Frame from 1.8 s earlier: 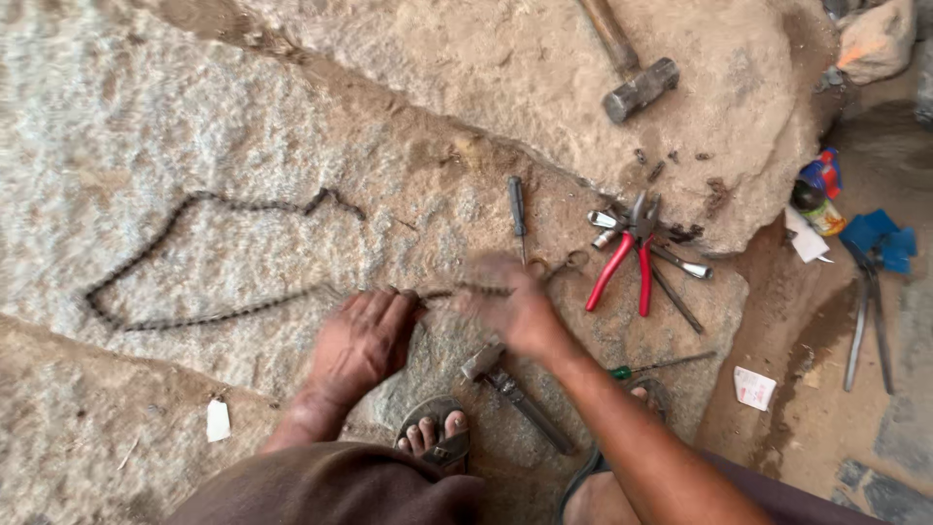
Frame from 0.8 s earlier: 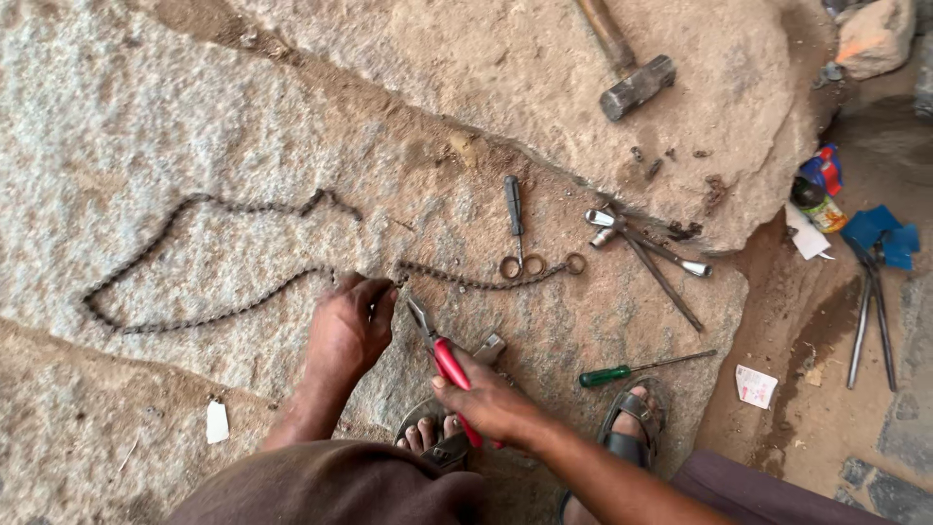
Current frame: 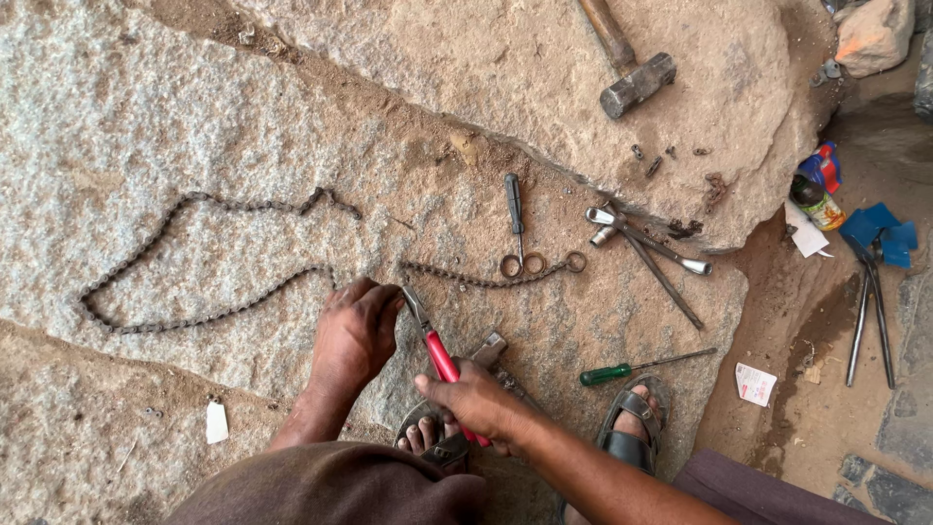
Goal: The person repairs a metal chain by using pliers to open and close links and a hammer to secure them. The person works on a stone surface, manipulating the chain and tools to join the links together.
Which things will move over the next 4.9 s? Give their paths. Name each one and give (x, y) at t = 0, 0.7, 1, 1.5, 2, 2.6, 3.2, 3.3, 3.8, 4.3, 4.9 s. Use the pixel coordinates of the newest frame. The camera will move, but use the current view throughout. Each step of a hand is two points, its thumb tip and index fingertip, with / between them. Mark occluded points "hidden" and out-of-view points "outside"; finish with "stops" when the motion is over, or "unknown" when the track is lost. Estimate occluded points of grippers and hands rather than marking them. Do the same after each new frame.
metal roller chain: (270, 293) (269, 292) (269, 292) (262, 294) (258, 298) (255, 293) (252, 298) (253, 297) (252, 310) (255, 295) (257, 296)
red-handled pliers: (439, 354) (449, 355) (452, 355) (457, 344) (447, 320) (556, 275) stops
small metal-handled hammer: (499, 372) (499, 372) (499, 372) (499, 372) (499, 372) (480, 381) (371, 338) (368, 334) (370, 353) (424, 395) (434, 391)
left hand: (400, 301)/(398, 294) (392, 312)/(397, 300) (391, 318)/(400, 306) (389, 332)/(399, 321) (383, 307)/(398, 306) (378, 313)/(380, 302) (370, 325)/(387, 310) (367, 329)/(384, 308) (361, 336)/(384, 314) (430, 312)/(435, 287) (376, 295)/(372, 288)
right hand: (414, 380)/(436, 389) (444, 381)/(436, 373) (456, 386)/(436, 380) (448, 377)/(467, 329) (463, 362)/(466, 325) (509, 408)/(523, 378) (436, 343)/(441, 309) (443, 342)/(445, 308) (432, 356)/(443, 316) (463, 395)/(474, 377) (463, 394)/(475, 374)

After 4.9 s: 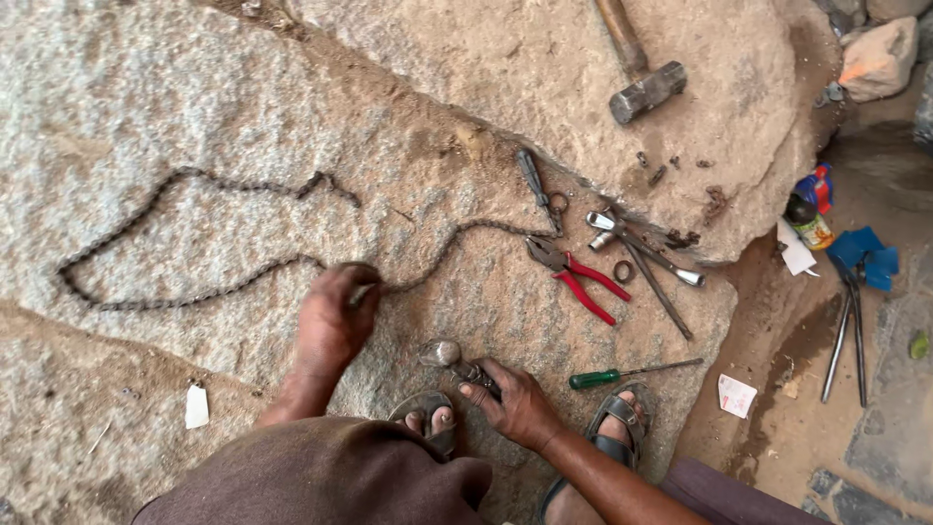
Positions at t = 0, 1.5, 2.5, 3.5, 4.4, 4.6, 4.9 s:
small metal-handled hammer: (469, 372) (471, 309) (488, 315) (491, 317) (460, 296) (448, 277) (426, 293)
left hand: (380, 281)/(377, 274) (398, 273)/(401, 254) (412, 308)/(409, 287) (392, 318)/(381, 294) (390, 279)/(381, 266) (388, 278)/(379, 268) (387, 282)/(383, 274)
right hand: (462, 385)/(472, 367) (468, 332)/(476, 323) (484, 335)/(495, 324) (484, 335)/(494, 324) (462, 317)/(466, 307) (449, 307)/(454, 282) (431, 309)/(436, 285)

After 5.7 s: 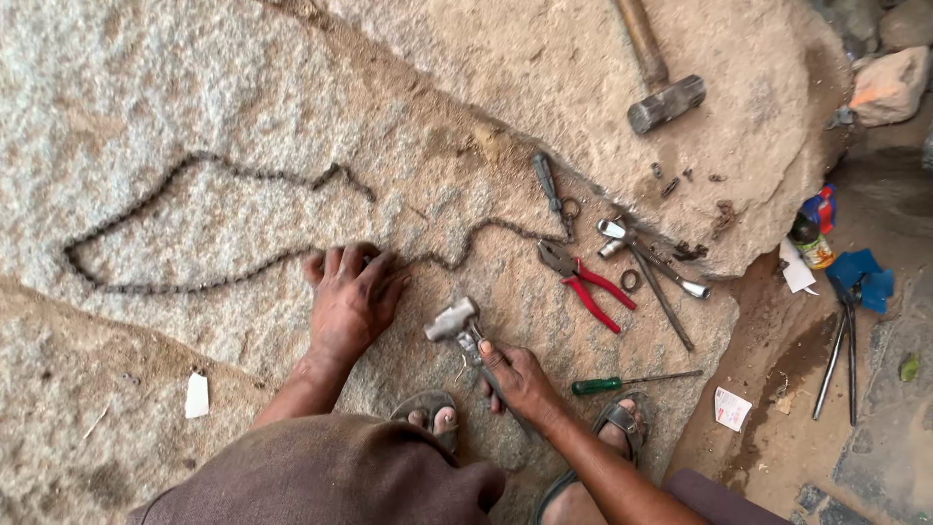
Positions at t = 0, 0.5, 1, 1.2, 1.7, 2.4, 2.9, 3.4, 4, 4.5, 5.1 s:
small metal-handled hammer: (471, 347) (481, 359) (481, 359) (479, 352) (443, 290) (464, 315) (473, 368) (473, 368) (473, 368) (470, 364) (485, 306)
dark-handled screwdriver punch: (548, 187) (548, 187) (548, 187) (548, 187) (548, 187) (548, 187) (548, 187) (547, 180) (471, 231) (363, 237) (381, 250)
left hand: (401, 279)/(394, 258) (405, 280)/(398, 257) (391, 278)/(388, 268) (388, 279)/(387, 269) (390, 278)/(388, 270) (390, 277)/(389, 269) (402, 273)/(400, 264) (399, 273)/(401, 260) (400, 275)/(402, 263) (385, 253)/(382, 235) (398, 262)/(387, 239)
right hand: (483, 345)/(480, 364) (530, 206)/(552, 175) (507, 243)/(511, 250) (468, 375)/(495, 337) (442, 307)/(448, 273) (469, 331)/(466, 322) (491, 320)/(501, 326) (547, 204)/(553, 198) (469, 263)/(484, 253) (463, 357)/(479, 320) (481, 338)/(495, 340)

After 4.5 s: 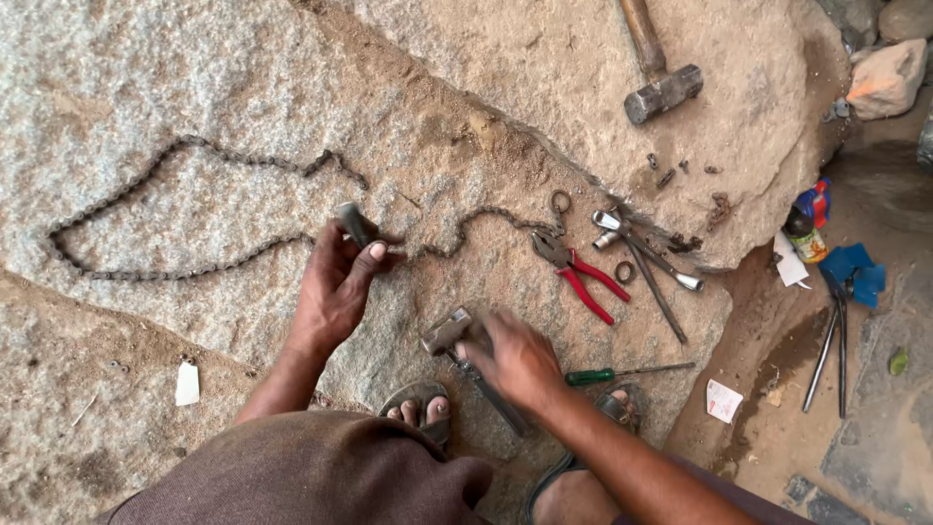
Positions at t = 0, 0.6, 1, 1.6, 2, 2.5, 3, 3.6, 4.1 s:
metal roller chain: (248, 255) (248, 255) (248, 255) (248, 255) (248, 255) (262, 255) (251, 272) (248, 292) (162, 258)
small metal-handled hammer: (466, 359) (481, 300) (482, 269) (480, 288) (472, 365) stops
dark-handled screwdriver punch: (360, 230) (378, 243) (380, 243) (374, 243) (372, 237) (433, 172) stops
left hand: (381, 248)/(378, 230) (395, 257)/(383, 234) (398, 259)/(389, 235) (387, 258)/(380, 238) (390, 256)/(377, 221) (388, 294)/(394, 277) (395, 268)/(400, 259) (407, 266)/(405, 262) (290, 187)/(255, 136)
right hand: (459, 352)/(476, 316) (477, 332)/(491, 335) (479, 318)/(484, 285) (473, 325)/(489, 324) (471, 363)/(499, 333) (452, 285)/(403, 259) (439, 257)/(450, 283) (430, 268)/(435, 254) (464, 322)/(465, 304)

